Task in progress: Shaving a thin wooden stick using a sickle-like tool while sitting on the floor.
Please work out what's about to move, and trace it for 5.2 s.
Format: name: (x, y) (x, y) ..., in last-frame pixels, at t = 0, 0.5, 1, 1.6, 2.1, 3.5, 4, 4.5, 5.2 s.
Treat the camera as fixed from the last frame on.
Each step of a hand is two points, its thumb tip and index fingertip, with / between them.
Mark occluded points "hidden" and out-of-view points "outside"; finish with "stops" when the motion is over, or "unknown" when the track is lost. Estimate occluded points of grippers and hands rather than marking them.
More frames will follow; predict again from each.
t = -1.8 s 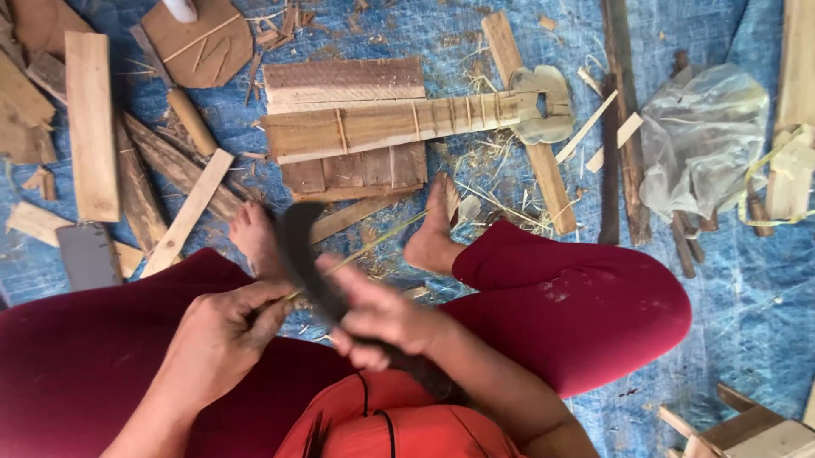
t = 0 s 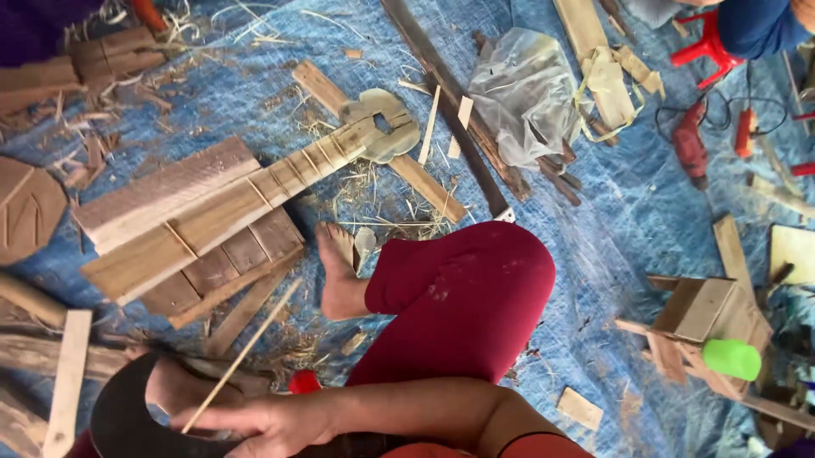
black curved sickle: (204, 448) (184, 429) (207, 445) (247, 410) (337, 317) (263, 341) (198, 441) (296, 349) (283, 346)
thin wooden stick: hidden hidden hidden (228, 375) (178, 397) hidden hidden (205, 382) (198, 408)
right hand: (240, 444)/(191, 400) (245, 440)/(196, 401) (245, 442)/(192, 397) (262, 408)/(226, 371) (302, 304)/(272, 271) (268, 349)/(234, 333) (233, 445)/(183, 397) (285, 330)/(258, 290) (275, 356)/(252, 342)

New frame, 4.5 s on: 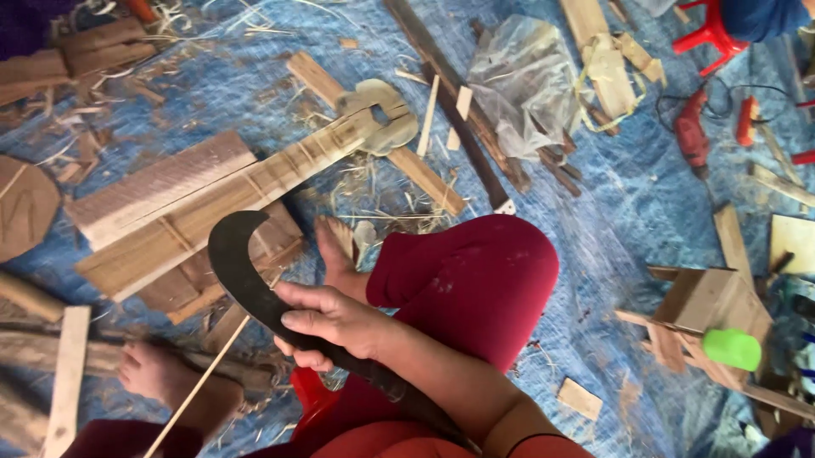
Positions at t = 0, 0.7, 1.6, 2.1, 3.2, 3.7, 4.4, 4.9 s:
black curved sickle: (299, 338) (286, 335) (251, 412) (247, 416) (287, 382) (324, 328) (318, 350) (308, 364)
thin wooden stick: (209, 371) (202, 397) (235, 375) (223, 371) (221, 381) (224, 379) (219, 370) (257, 353)
left hand: (163, 450)/(191, 431) outside outside/(209, 437) (176, 457)/(190, 424) (179, 457)/(180, 428) outside/(188, 434) (171, 449)/(176, 424) (210, 454)/(224, 431)
right hand: (289, 320)/(260, 280) (279, 345)/(255, 332) (258, 413)/(217, 377) (253, 414)/(217, 360) (267, 369)/(252, 302) (296, 320)/(272, 275) (300, 330)/(285, 251) (286, 352)/(258, 331)

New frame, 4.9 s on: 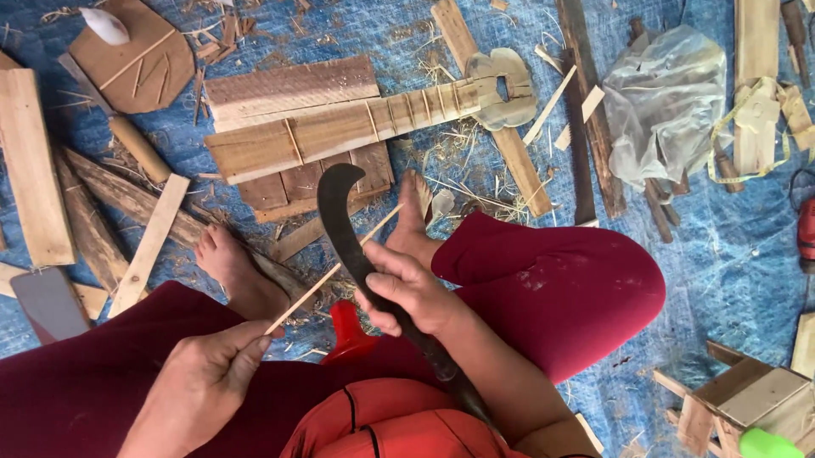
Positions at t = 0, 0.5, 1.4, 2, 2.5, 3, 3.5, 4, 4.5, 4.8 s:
black curved sickle: (379, 300) (395, 282) (369, 289) (385, 301) (315, 323) (296, 355) (300, 360) (328, 331) (435, 265) (313, 354)
thin wooden stick: (331, 272) (320, 279) (319, 265) (275, 275) (300, 274) (309, 270) (311, 266) (331, 264) (298, 277) (331, 277)
left hand: (269, 346)/(284, 330) (250, 349)/(272, 333) (253, 336)/(265, 315) (219, 326)/(227, 306) (200, 303)/(219, 304) (258, 336)/(246, 356) (258, 333)/(269, 336) (262, 332)/(283, 346) (230, 352)/(259, 364) (271, 342)/(277, 358)
right hand: (366, 282)/(342, 253) (386, 258)/(372, 249) (363, 268)/(396, 184) (381, 281)/(403, 195) (329, 331)/(281, 289) (308, 349)/(267, 298) (301, 354)/(269, 288) (328, 328)/(289, 284) (418, 249)/(399, 204) (311, 336)/(281, 290)

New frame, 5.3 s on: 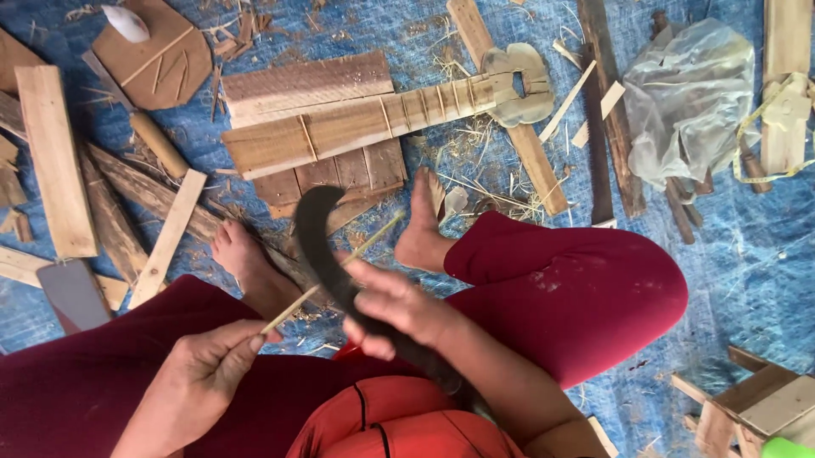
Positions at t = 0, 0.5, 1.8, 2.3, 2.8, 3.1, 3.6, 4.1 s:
black curved sickle: (360, 316) (335, 330) (314, 352) (412, 278) (322, 349) (375, 297) (354, 321) (359, 313)
thin wooden stick: (329, 277) (336, 264) (333, 268) (308, 267) (333, 256) (335, 260) (338, 260) (333, 272)
left hand: (260, 341)/(280, 336) (268, 336)/(280, 315) (272, 334)/(288, 340) (248, 335)/(258, 314) (273, 321)/(292, 317) (270, 329)/(284, 311) (266, 332)/(283, 316) (257, 338)/(276, 317)
right hand: (362, 297)/(337, 249) (346, 311)/(325, 255) (319, 336)/(288, 286) (408, 249)/(392, 183) (322, 329)/(299, 270) (374, 279)/(361, 228) (351, 306)/(321, 271) (366, 298)/(344, 235)

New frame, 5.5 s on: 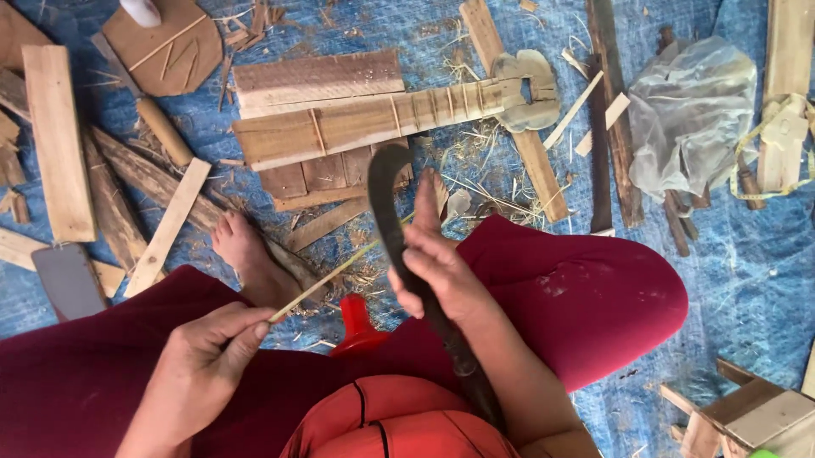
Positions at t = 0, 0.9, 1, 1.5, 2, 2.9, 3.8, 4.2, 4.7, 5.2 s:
black curved sickle: (411, 280) (355, 318) (333, 340) (415, 283) (461, 261) (409, 301) (365, 319) (357, 334) (344, 335) (419, 283)
thin wooden stick: (340, 268) (333, 270) (332, 273) (326, 268) (279, 255) (378, 250) (348, 268) (342, 250) (362, 257) (334, 269)
left hand: (264, 332)/(279, 318) (290, 323)/(299, 297) (295, 315)/(312, 307) (290, 316)/(305, 304) (266, 312)/(283, 304) (304, 326)/(316, 295) (266, 333)/(281, 324) (267, 321)/(285, 302) (289, 326)/(306, 306) (262, 337)/(276, 311)
right hand: (403, 254)/(432, 178) (359, 295)/(336, 253) (335, 318)/(311, 266) (431, 231)/(393, 270) (451, 231)/(430, 200) (408, 283)/(380, 240) (357, 320)/(328, 303) (364, 311)/(338, 270) (353, 314)/(336, 256) (404, 260)/(415, 190)

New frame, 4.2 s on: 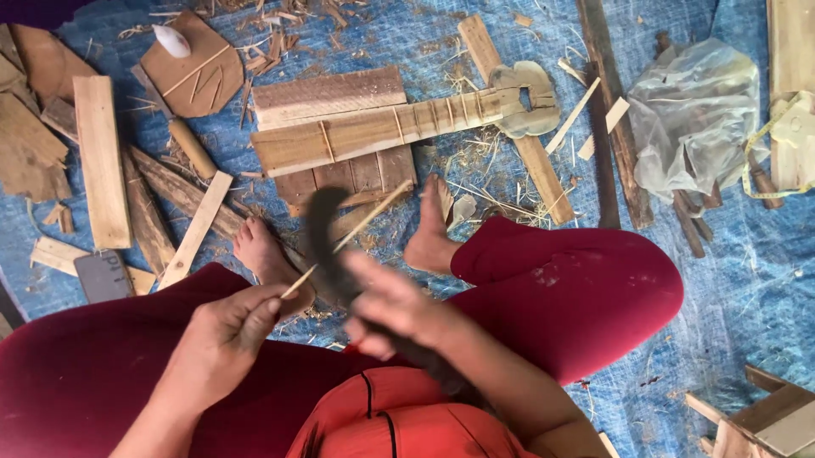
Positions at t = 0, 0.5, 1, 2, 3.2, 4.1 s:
black curved sickle: (357, 316) (346, 319) (415, 270) (338, 333) (399, 284) (364, 310)
thin wooden stick: (344, 242) (362, 248) (337, 260) (346, 247) (328, 274) (341, 262)
left hand: (276, 306)/(293, 291) (295, 309)/(311, 293) (271, 321)/(284, 298) (278, 313)/(301, 305) (258, 337)/(285, 317) (276, 324)/(302, 307)
right hand: (361, 293)/(340, 259) (353, 298)/(338, 248) (399, 248)/(409, 185) (336, 313)/(315, 269) (384, 262)/(369, 257) (364, 289)/(343, 239)

